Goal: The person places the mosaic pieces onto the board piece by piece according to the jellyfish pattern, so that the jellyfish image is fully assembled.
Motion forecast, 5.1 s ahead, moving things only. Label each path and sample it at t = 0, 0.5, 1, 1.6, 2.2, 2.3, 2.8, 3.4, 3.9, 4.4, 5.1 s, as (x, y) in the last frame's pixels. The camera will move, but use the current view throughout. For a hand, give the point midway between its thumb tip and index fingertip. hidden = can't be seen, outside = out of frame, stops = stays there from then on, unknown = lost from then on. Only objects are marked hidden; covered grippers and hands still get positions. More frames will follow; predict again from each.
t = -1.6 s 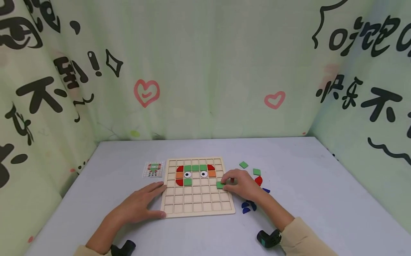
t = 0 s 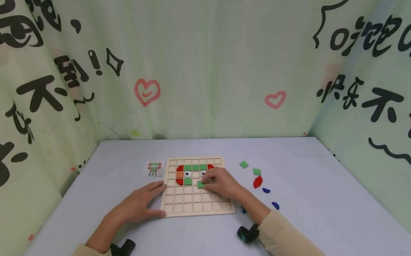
green square tile: (244, 164) (244, 164) (244, 164) (244, 164) (244, 164) (244, 164) (244, 164) (244, 166) (244, 169) (238, 173) (228, 180)
right hand: (208, 184) (204, 183) (204, 181) (212, 179) (226, 176) (229, 174) (239, 171) (246, 166) (246, 168) (243, 172) (234, 178)

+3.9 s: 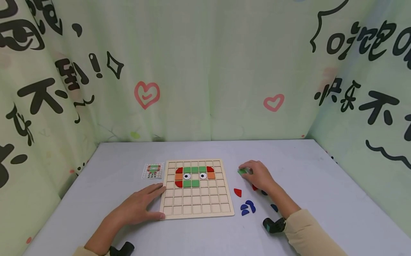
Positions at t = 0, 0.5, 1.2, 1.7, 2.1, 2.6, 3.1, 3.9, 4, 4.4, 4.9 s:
green square tile: (243, 171) (237, 175) (227, 183) (223, 186) (221, 186) (217, 187) (213, 186) (205, 184) stops
right hand: (245, 171) (242, 174) (233, 180) (228, 184) (226, 184) (222, 185) (217, 185) (211, 182) (210, 182) (210, 181) (225, 181)

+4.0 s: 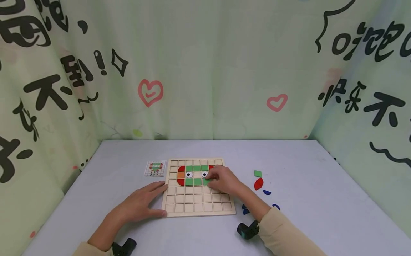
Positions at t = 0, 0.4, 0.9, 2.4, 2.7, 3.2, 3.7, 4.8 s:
red quarter-circle tile: (240, 193) (240, 193) (240, 193) (241, 189) (241, 187) (232, 185) (229, 184) (219, 184)
right hand: (212, 181) (212, 180) (227, 180) (243, 188) (241, 187) (233, 184) (231, 183) (223, 182)

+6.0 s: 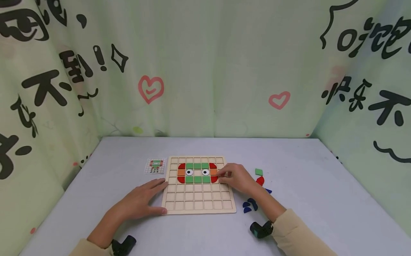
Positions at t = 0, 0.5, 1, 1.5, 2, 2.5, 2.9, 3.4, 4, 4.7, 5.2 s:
red quarter-circle tile: hidden hidden (258, 184) (258, 184) (256, 185) (248, 183) (234, 184) (222, 187) (212, 189) (203, 190) (197, 189)
right hand: (222, 177) (239, 178) (259, 178) (261, 182) (259, 184) (253, 182) (240, 182) (228, 186) (219, 189) (210, 190) (204, 189)

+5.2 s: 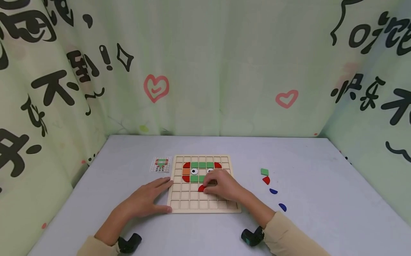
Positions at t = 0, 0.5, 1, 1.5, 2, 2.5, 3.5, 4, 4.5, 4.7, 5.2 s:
green square tile: (265, 172) (265, 172) (265, 172) (265, 172) (265, 172) (263, 173) (260, 175) (250, 177) (238, 180) (232, 182) (224, 187)
right hand: (209, 188) (203, 187) (202, 187) (216, 183) (234, 178) (255, 178) (264, 174) (255, 176) (243, 179) (239, 181) (230, 186)

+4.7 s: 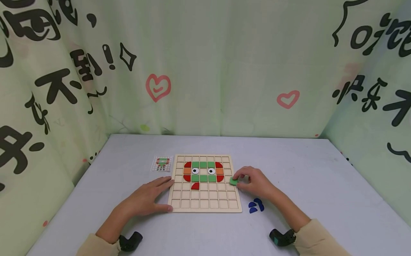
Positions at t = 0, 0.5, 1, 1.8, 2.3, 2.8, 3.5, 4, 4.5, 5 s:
green square tile: (233, 182) (225, 186) (221, 187) (213, 188) (211, 188) (204, 186) stops
right hand: (240, 181) (231, 186) (228, 187) (220, 188) (218, 188) (211, 187) (213, 185) (231, 181) (250, 180) (259, 179)

